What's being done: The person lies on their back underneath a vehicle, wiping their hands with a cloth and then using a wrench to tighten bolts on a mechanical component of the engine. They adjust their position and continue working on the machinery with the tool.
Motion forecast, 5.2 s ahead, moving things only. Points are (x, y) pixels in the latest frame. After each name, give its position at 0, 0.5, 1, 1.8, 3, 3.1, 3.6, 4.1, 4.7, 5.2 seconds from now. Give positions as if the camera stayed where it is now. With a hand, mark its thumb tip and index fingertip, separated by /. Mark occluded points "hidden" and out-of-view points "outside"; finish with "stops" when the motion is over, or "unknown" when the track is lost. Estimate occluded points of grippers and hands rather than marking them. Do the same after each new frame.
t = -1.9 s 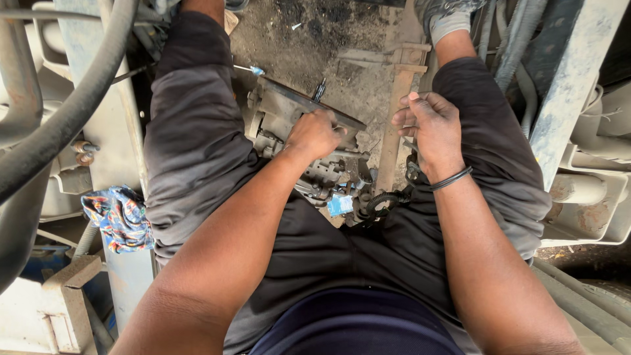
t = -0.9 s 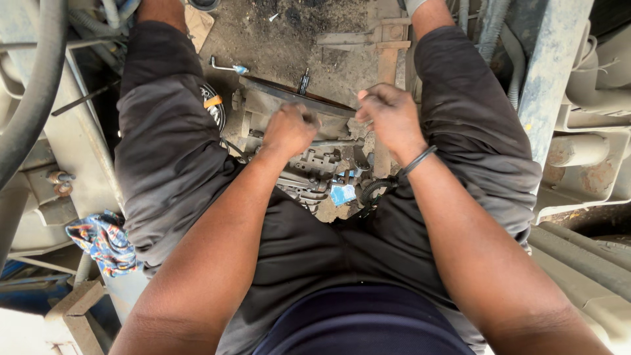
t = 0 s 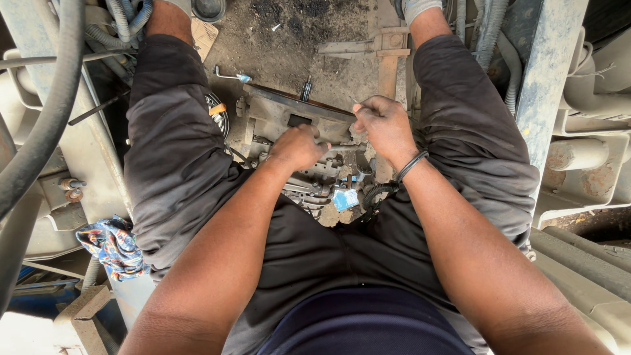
grey metal gearbox with blue label: (304, 148) (305, 147) (304, 148) (298, 151) (289, 151) stops
left hand: (330, 148)/(316, 140) (330, 145)/(317, 134) (331, 144)/(318, 135) (332, 142)/(317, 134) (335, 135)/(322, 129) (335, 136)/(322, 130) (332, 135)/(315, 128) (310, 125)/(292, 122) stops
right hand: (355, 107)/(356, 115) (354, 105)/(354, 113) (352, 107)/(353, 115) (346, 119)/(349, 125) (350, 147)/(348, 142) (350, 145)/(348, 141) (350, 142)/(348, 139) (378, 107)/(376, 103) (388, 96)/(382, 95) (392, 89)/(385, 93)

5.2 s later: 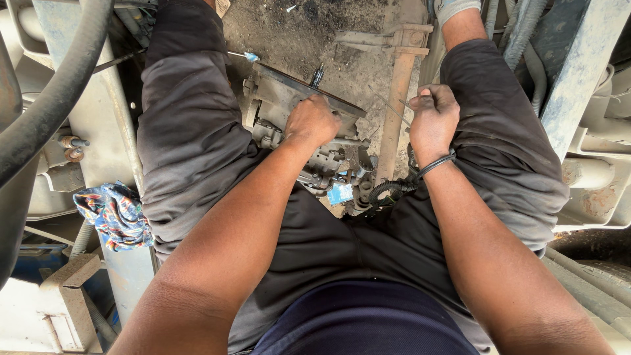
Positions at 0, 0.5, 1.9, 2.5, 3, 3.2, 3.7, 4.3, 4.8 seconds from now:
right hand: (426, 91)/(418, 94) (423, 93)/(416, 95) (430, 87)/(420, 91) (439, 83)/(426, 88) (428, 88)/(416, 94) (398, 117)/(389, 114) (392, 120)/(382, 121) stops

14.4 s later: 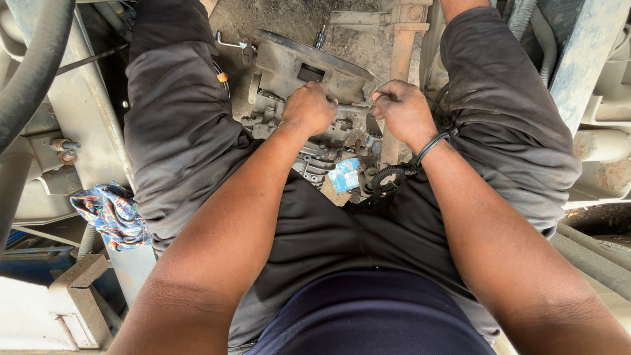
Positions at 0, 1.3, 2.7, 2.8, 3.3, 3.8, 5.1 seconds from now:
right hand: (379, 98)/(375, 98) (376, 104)/(379, 106) (364, 112)/(370, 111) stops

